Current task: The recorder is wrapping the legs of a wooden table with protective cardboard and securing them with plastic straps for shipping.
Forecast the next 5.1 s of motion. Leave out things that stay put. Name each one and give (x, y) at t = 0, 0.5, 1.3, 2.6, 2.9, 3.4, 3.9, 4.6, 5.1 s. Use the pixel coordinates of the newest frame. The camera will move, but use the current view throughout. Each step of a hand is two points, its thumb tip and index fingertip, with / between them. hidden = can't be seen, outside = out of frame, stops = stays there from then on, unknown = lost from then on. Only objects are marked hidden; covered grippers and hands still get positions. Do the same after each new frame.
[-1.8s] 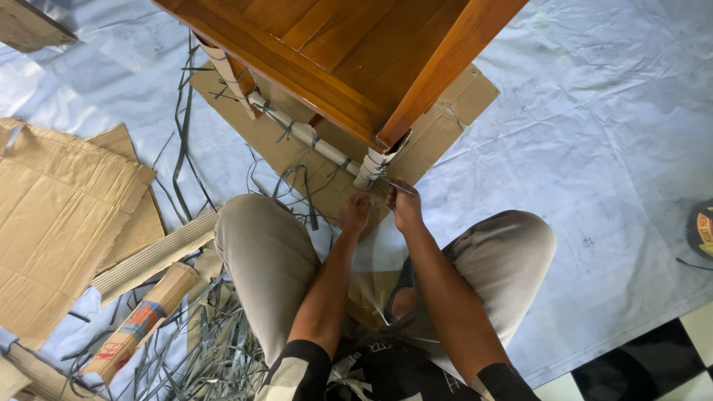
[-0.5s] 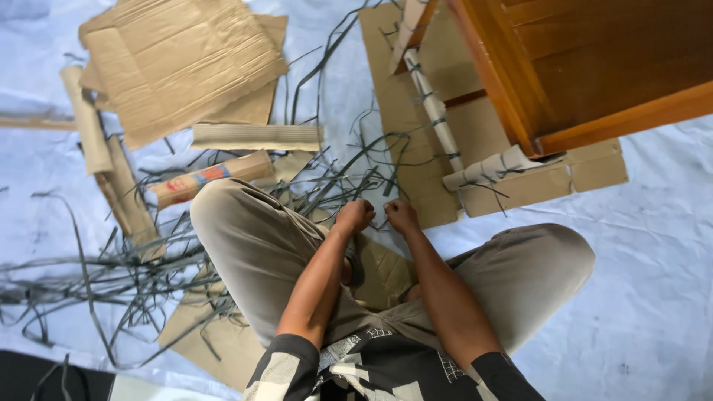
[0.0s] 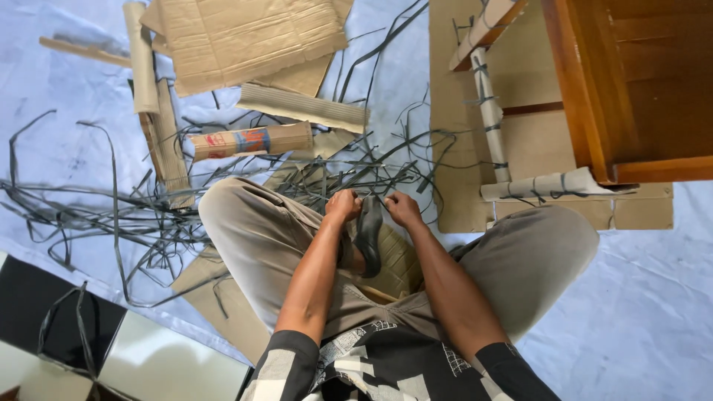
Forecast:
tangled bunch of grey plastic straps: (329, 178) (329, 178) (329, 178) (316, 182) (315, 179) (309, 186) (315, 192) (333, 171) (331, 129)
short thin grey plastic strap: (377, 197) (385, 201) (380, 200) (368, 203) (374, 190) (374, 191) (375, 187) (379, 180) (389, 175)
small torn cardboard scrap: (331, 143) (331, 143) (331, 143) (331, 143) (331, 143) (331, 143) (331, 143) (340, 141) (348, 114)
left hand: (360, 201)/(357, 201) (377, 195)/(376, 195) (369, 199)/(365, 201) (327, 193)/(326, 183) (323, 171)/(317, 157) (324, 206)/(314, 174) (322, 196)/(314, 186) (319, 173)/(321, 177) (323, 121)/(316, 103)
right hand: (385, 201)/(386, 200) (388, 202)/(388, 200) (384, 208)/(388, 199) (371, 209)/(373, 203) (372, 200)/(372, 197) (374, 196)/(378, 191) (375, 194)/(378, 193) (383, 191)/(384, 188) (386, 190)/(387, 187)

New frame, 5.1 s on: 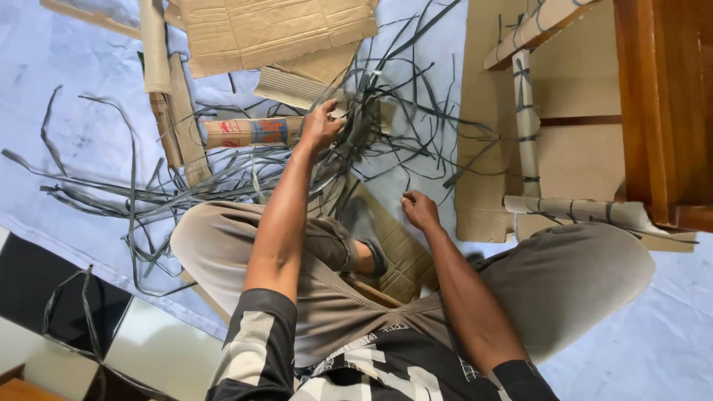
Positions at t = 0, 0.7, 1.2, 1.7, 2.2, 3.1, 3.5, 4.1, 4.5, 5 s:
short thin grey plastic strap: (407, 184) (403, 185) (404, 192) (406, 193) (408, 195) (407, 190) (405, 187) (410, 198) (413, 198) (405, 202)
left hand: (343, 122)/(337, 101) (362, 183)/(363, 167) (369, 197)/(369, 183) (367, 189)/(372, 186) (362, 200)/(360, 190) (366, 206)/(361, 198) (365, 192)/(363, 184) (416, 138)/(408, 128) (432, 152)/(429, 146) (381, 189)/(381, 181)
right hand: (403, 200)/(404, 195) (397, 205)/(398, 200) (404, 211)/(405, 206) (400, 214)/(400, 208) (393, 216)/(393, 210) (391, 211)/(392, 206) (394, 211)/(395, 206) (428, 181)/(425, 176) (420, 176)/(415, 173) (404, 219)/(408, 217)

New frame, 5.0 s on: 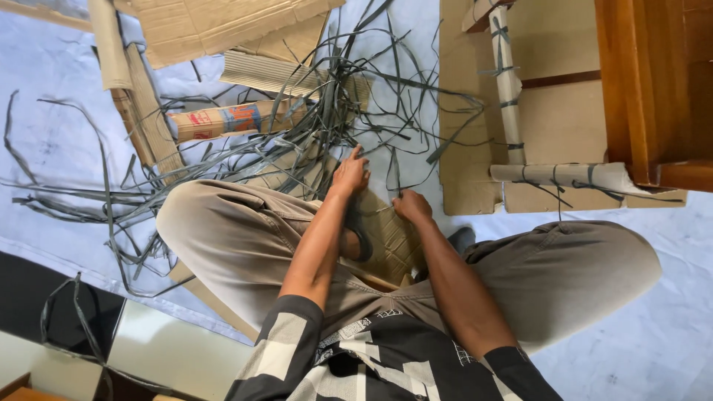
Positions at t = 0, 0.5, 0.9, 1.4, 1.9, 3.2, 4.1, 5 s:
long grey plastic strap: hidden hidden hidden hidden (390, 123) (404, 164) (467, 158) (493, 190)
left hand: (367, 172)/(366, 164) (382, 176)/(385, 173) (392, 201)/(395, 199) (372, 195)/(374, 187) (371, 188)/(371, 183) (385, 112)/(399, 112) (418, 90)/(435, 91) (515, 143)/(530, 158)
right hand: (395, 199)/(399, 197) (403, 187)/(404, 185) (425, 162)/(418, 159) (427, 166)/(440, 161) (372, 150)/(369, 137) (431, 207)/(428, 213) (517, 235)/(511, 233) (512, 206)/(500, 207)

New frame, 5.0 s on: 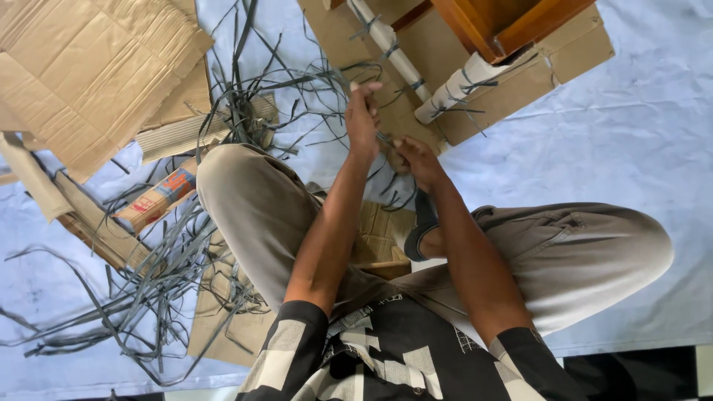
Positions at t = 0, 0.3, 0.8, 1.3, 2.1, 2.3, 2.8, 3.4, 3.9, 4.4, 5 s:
long grey plastic strap: (381, 131) (399, 128) (439, 116) (435, 112) (426, 119) (422, 120) (423, 110) (415, 112) (414, 115) stops
left hand: (353, 83)/(379, 86) (354, 79)/(379, 80) (379, 75)/(389, 85) (407, 98)/(410, 92) (411, 116)/(417, 109) (405, 113)/(405, 114) (401, 116)/(401, 119) (406, 131)/(404, 132) (404, 118)/(402, 126) (400, 105)/(397, 102) (403, 100)/(407, 104)
right hand: (398, 136)/(393, 143) (421, 141)/(423, 146) (469, 147)/(468, 151) (465, 92)/(468, 95) (457, 83)/(462, 83) (452, 93)/(456, 91) (440, 138)/(440, 143) (415, 130)/(417, 130) (406, 116)/(411, 121) (416, 124)/(419, 125) (426, 125)/(427, 125)

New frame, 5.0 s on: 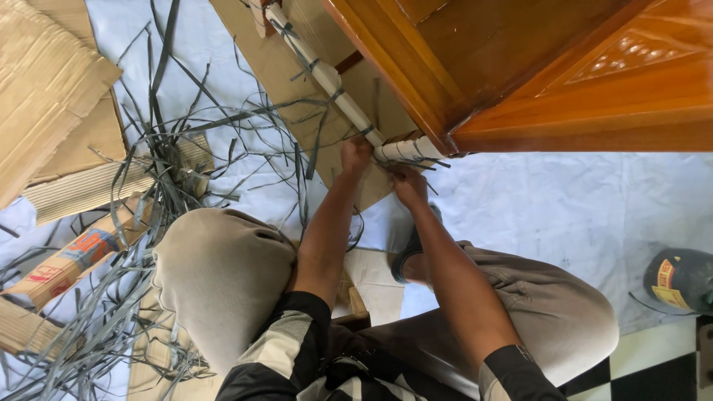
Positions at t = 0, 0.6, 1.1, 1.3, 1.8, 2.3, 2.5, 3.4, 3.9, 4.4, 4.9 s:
left hand: (366, 142)/(370, 144) (375, 165)/(377, 153) (374, 164)/(374, 154) (377, 162)/(376, 148) (381, 153)/(373, 149) (360, 153)/(360, 149) (362, 153)/(367, 148) (380, 166)/(375, 168) (370, 170)/(368, 173) (374, 182)/(378, 179) (371, 171)/(369, 172)
right hand: (393, 175)/(393, 171) (396, 158)/(401, 167) (395, 160)/(400, 147) (381, 167)/(393, 149) (384, 155)/(385, 153) (399, 157)/(403, 162) (412, 169)/(414, 176) (379, 183)/(377, 186) (389, 176)/(389, 170) (382, 170)/(379, 164) (381, 176)/(377, 173)

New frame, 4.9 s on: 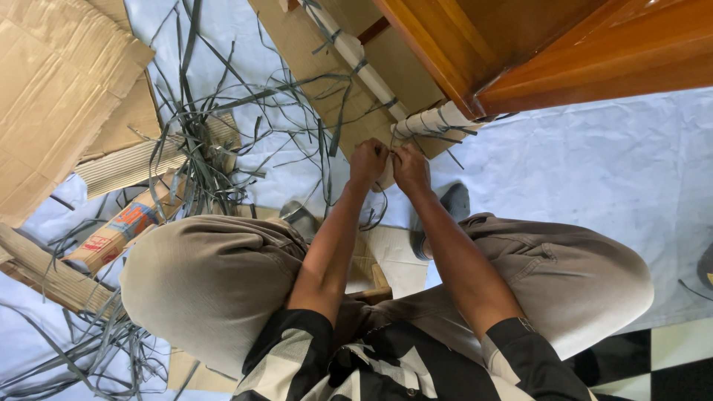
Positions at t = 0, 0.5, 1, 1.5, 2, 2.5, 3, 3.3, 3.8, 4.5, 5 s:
left hand: (385, 150)/(383, 151) (384, 130)/(389, 143) (389, 147)/(394, 141) (381, 148)/(383, 148) (375, 140)/(375, 142) (376, 144)/(380, 144) (402, 161)/(405, 154) (400, 164)/(403, 158) (393, 161)/(401, 158) (399, 140)/(399, 147) (407, 145)/(402, 147)
right hand: (396, 154)/(391, 152) (400, 152)/(396, 152) (399, 152)/(398, 149) (407, 154)/(407, 152) (428, 146)/(430, 153) (426, 151)/(427, 152) (404, 164)/(405, 162) (402, 150)/(409, 148) (407, 151)/(401, 144) (406, 148)/(404, 143) (408, 146)/(415, 147)

